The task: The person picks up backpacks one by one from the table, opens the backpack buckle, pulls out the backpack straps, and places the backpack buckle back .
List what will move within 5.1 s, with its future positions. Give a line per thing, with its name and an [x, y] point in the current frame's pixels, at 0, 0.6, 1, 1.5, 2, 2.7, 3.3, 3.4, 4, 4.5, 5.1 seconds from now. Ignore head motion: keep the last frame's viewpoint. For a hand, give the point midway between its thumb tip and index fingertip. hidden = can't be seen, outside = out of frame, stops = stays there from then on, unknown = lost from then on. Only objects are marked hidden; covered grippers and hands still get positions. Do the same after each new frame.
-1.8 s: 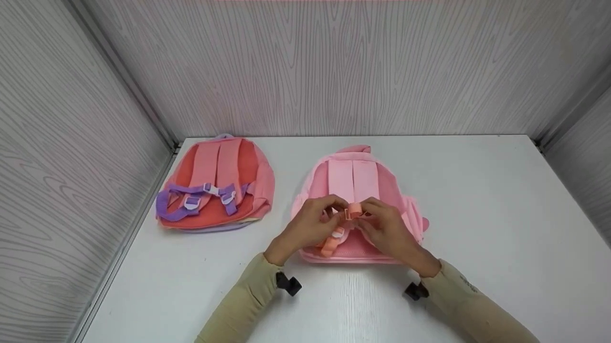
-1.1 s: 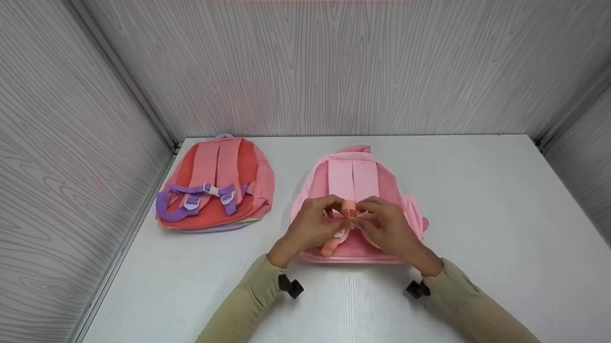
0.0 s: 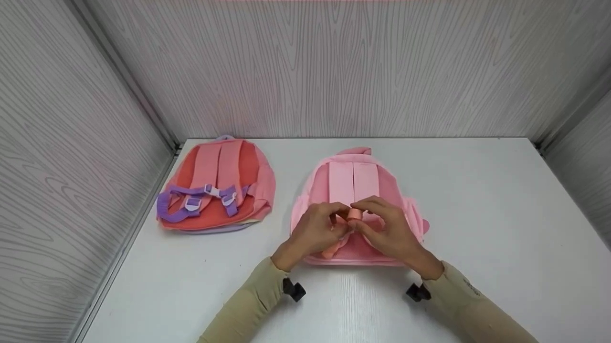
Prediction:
left hand: [349, 216] [349, 216] [349, 216] [347, 218] [347, 216] [348, 216] [347, 214] [346, 213] [355, 214] [366, 216] [377, 215]
right hand: [345, 212] [348, 211] [348, 211] [349, 210] [353, 207] [372, 204] [389, 203] [391, 201] [398, 203] [403, 203] [405, 209]

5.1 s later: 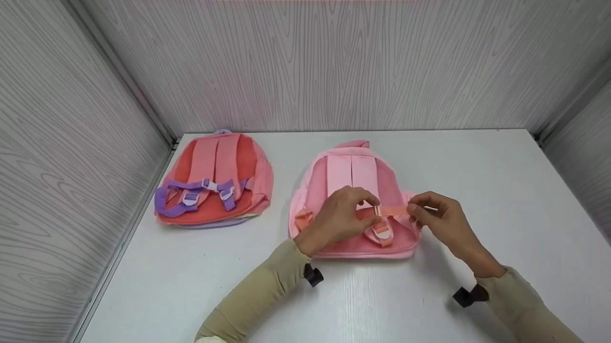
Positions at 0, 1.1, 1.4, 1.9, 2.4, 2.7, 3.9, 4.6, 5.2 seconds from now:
left hand: [376, 208] [394, 211] [398, 213] [402, 214] [401, 216] [398, 214] [309, 204] [292, 214] [297, 218]
right hand: [403, 202] [409, 207] [409, 208] [409, 211] [408, 211] [408, 210] [413, 216] stops

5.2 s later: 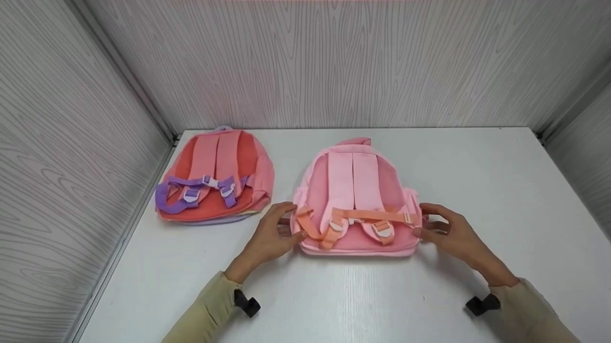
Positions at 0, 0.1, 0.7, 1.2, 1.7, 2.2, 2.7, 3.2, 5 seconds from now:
light pink backpack with orange straps: [356, 198] [356, 198] [371, 194] [387, 191] [398, 188] [413, 185] [431, 180] [450, 177] [488, 173]
left hand: [298, 216] [298, 216] [315, 212] [331, 207] [346, 203] [360, 202] [382, 196] [401, 192] [442, 188]
right hand: [412, 214] [412, 214] [427, 210] [442, 207] [454, 205] [467, 203] [489, 200] [511, 198] unknown

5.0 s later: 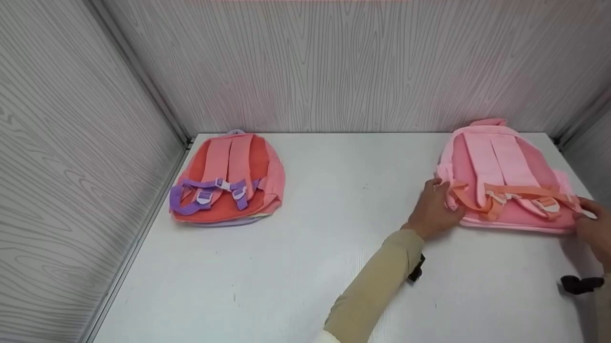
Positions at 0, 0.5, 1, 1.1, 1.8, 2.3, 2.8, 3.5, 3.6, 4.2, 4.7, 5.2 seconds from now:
left hand: [456, 193] [454, 193] [429, 192] [422, 191] [378, 180] [352, 182] [322, 175] [249, 149] [238, 148] [171, 154] [164, 173] [175, 183]

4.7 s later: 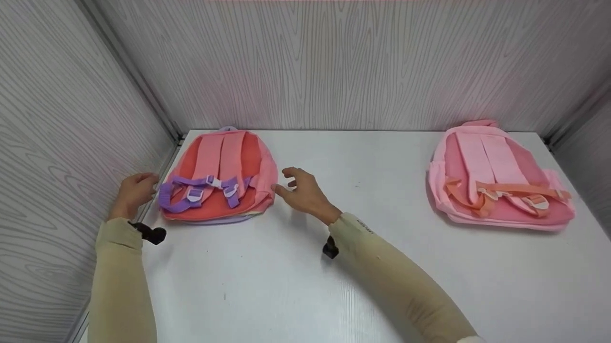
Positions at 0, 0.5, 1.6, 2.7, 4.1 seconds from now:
coral backpack with purple straps: [221, 176] [221, 176] [228, 178] [263, 179] [303, 187]
left hand: [153, 169] [165, 180] [174, 188] [213, 184] [251, 194]
right hand: [274, 175] [261, 181] [268, 185] [303, 185] [347, 198]

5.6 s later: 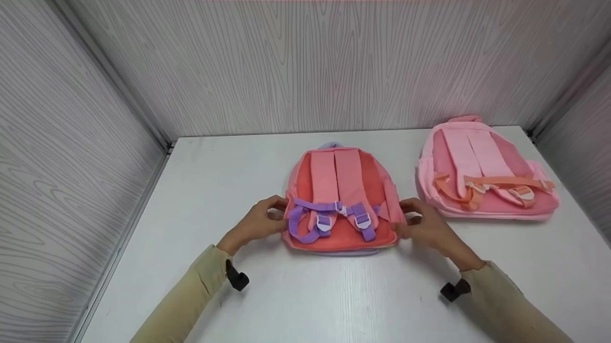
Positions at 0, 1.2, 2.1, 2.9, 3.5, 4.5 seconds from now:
coral backpack with purple straps: [342, 199] [354, 200] stops
left hand: [289, 210] [306, 191] [348, 199] stops
right hand: [390, 212] [389, 199] [347, 207] [351, 202] stops

